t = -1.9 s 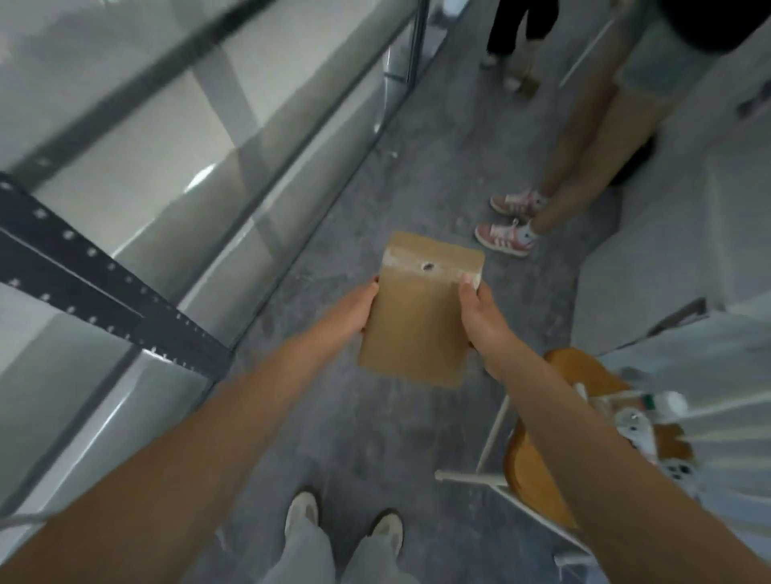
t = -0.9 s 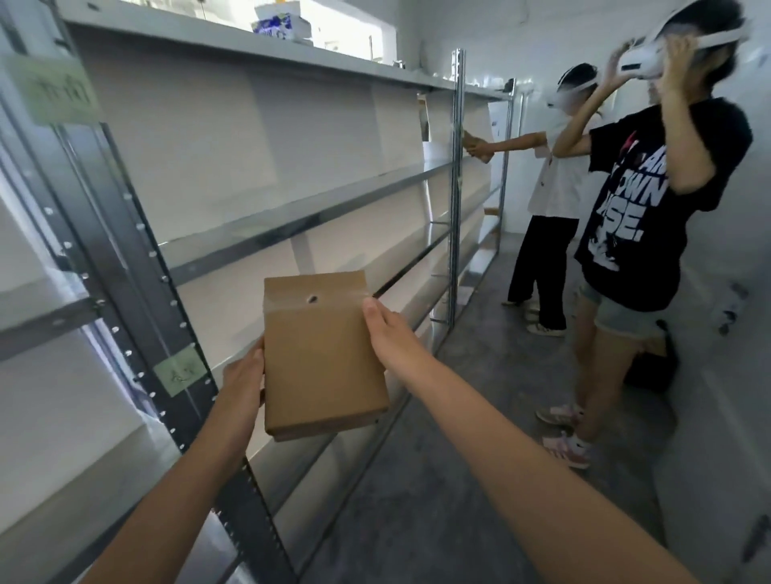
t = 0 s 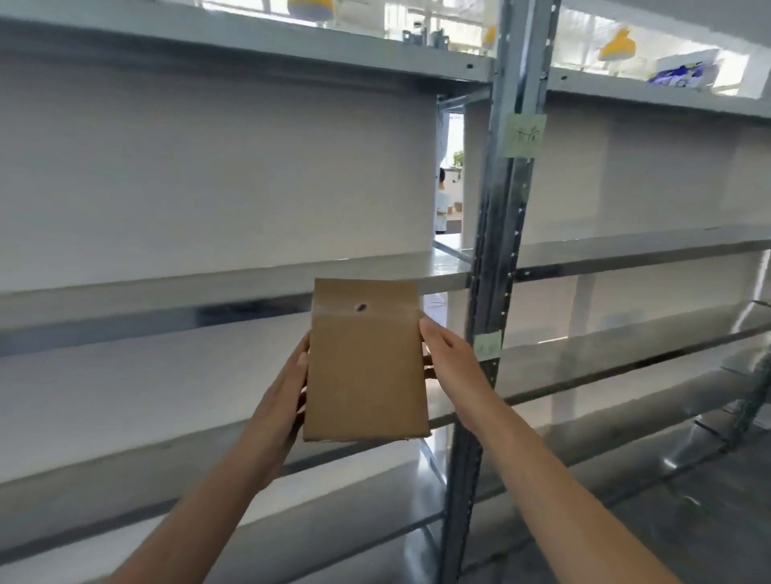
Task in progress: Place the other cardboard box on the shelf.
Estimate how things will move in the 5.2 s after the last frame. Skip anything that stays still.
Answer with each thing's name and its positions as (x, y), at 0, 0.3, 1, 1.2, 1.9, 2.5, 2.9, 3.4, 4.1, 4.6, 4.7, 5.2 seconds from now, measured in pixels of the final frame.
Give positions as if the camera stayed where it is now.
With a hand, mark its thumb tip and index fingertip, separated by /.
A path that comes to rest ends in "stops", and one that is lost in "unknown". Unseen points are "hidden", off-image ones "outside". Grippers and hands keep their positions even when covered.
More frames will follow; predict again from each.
taped cardboard box with shipping label and green note: (366, 360) (255, 384) (144, 451) (145, 448) (154, 448) (168, 441) (159, 416) (145, 421) (141, 439) (139, 451) (146, 442) (136, 443)
left hand: (306, 344)/(322, 329) (174, 388)/(190, 363) (104, 493)/(94, 458) (103, 479)/(104, 458) (68, 459)/(111, 440) (102, 454)/(94, 420) (90, 439)/(103, 415) (73, 457)/(80, 423) (42, 450)/(83, 472) (77, 474)/(78, 490) (84, 472)/(77, 479) (70, 466)/(69, 453)
right hand: (422, 318)/(404, 317) (313, 339)/(290, 352) (195, 398)/(203, 383) (183, 399)/(196, 391) (203, 393)/(178, 412) (211, 397)/(190, 409) (200, 382)/(203, 394) (193, 404)/(186, 405) (195, 399)/(190, 417) (183, 423)/(193, 430) (195, 418)/(199, 429) (187, 425)/(205, 407)

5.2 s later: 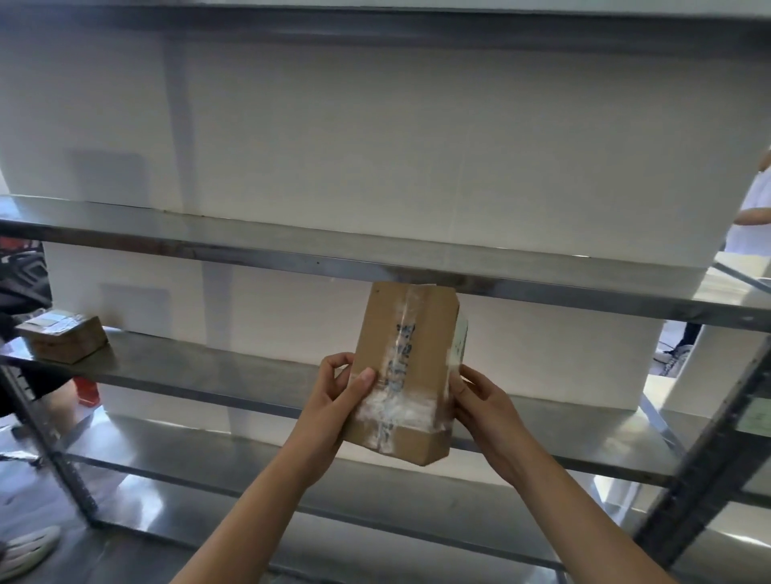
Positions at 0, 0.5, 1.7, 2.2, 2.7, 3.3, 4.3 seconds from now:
taped cardboard box with shipping label and green note: (406, 372) (404, 366) (395, 360) (392, 355) (379, 345) (398, 352) (192, 428)
left hand: (375, 372)/(363, 360) (344, 368)/(349, 350) (318, 362)/(305, 357) (303, 354)/(334, 342) (315, 343)/(299, 332) (334, 357)/(327, 325) (73, 493)/(80, 439)
right hand: (449, 374)/(447, 363) (458, 368)/(453, 352) (479, 360)/(466, 361) (457, 397)/(457, 340) (459, 375)/(441, 350) (437, 352)/(424, 352) (263, 380)/(215, 397)

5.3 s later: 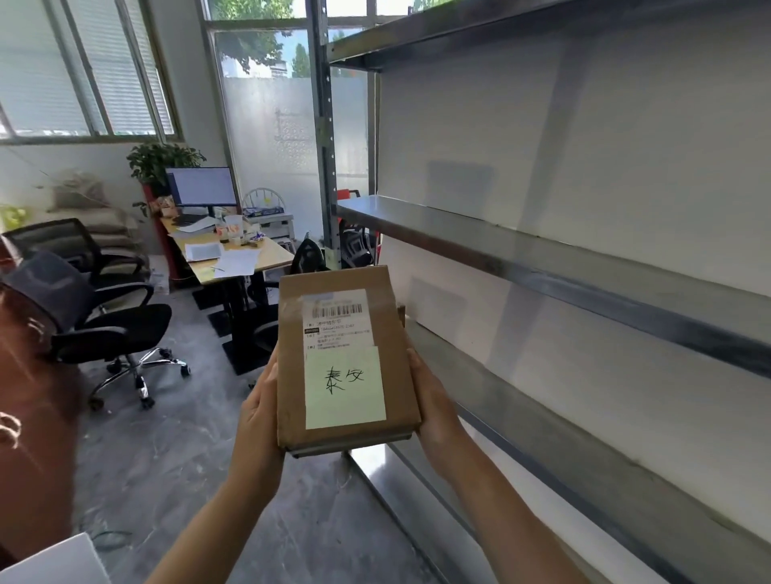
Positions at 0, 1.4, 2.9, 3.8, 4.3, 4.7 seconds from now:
taped cardboard box with shipping label and green note: (345, 361) (232, 284) (153, 241) (261, 213) (280, 214) (292, 206)
left hand: (279, 376)/(295, 361) (185, 292)/(186, 282) (121, 239)/(123, 238) (243, 210)/(254, 209) (264, 208)/(278, 205) (275, 201)/(291, 200)
right hand: (404, 348)/(378, 337) (269, 269)/(256, 261) (180, 235)/(175, 230) (274, 211)/(278, 205) (290, 212)/(298, 207) (307, 205)/(306, 196)

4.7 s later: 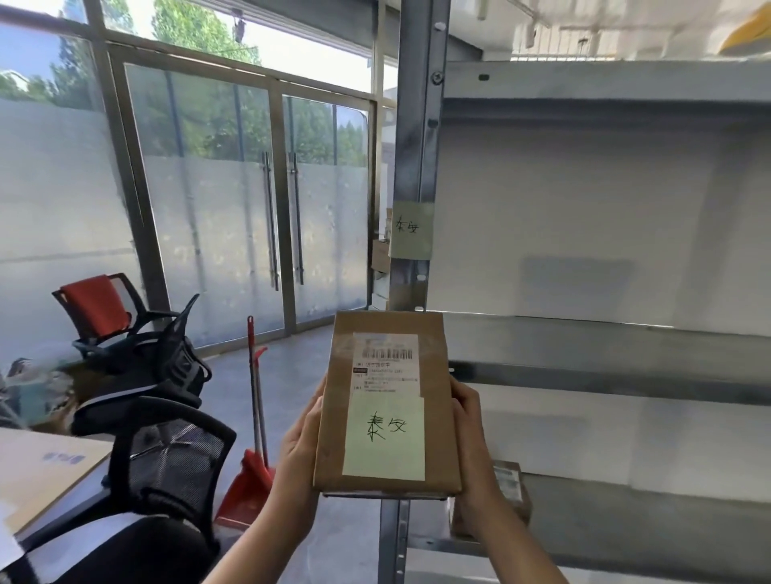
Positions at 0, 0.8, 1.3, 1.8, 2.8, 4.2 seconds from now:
taped cardboard box with shipping label and green note: (388, 405) (453, 407) (503, 395) (547, 346) (537, 319) (512, 326)
left hand: (326, 407)/(339, 384) (393, 413)/(402, 388) (439, 393)/(441, 362) (489, 333)/(498, 317) (481, 298)/(513, 307) (445, 318)/(465, 326)
right hand: (443, 392)/(436, 374) (512, 397)/(505, 377) (569, 390)/(559, 368) (613, 334)/(600, 321) (581, 305)/(563, 309) (577, 314)/(541, 330)

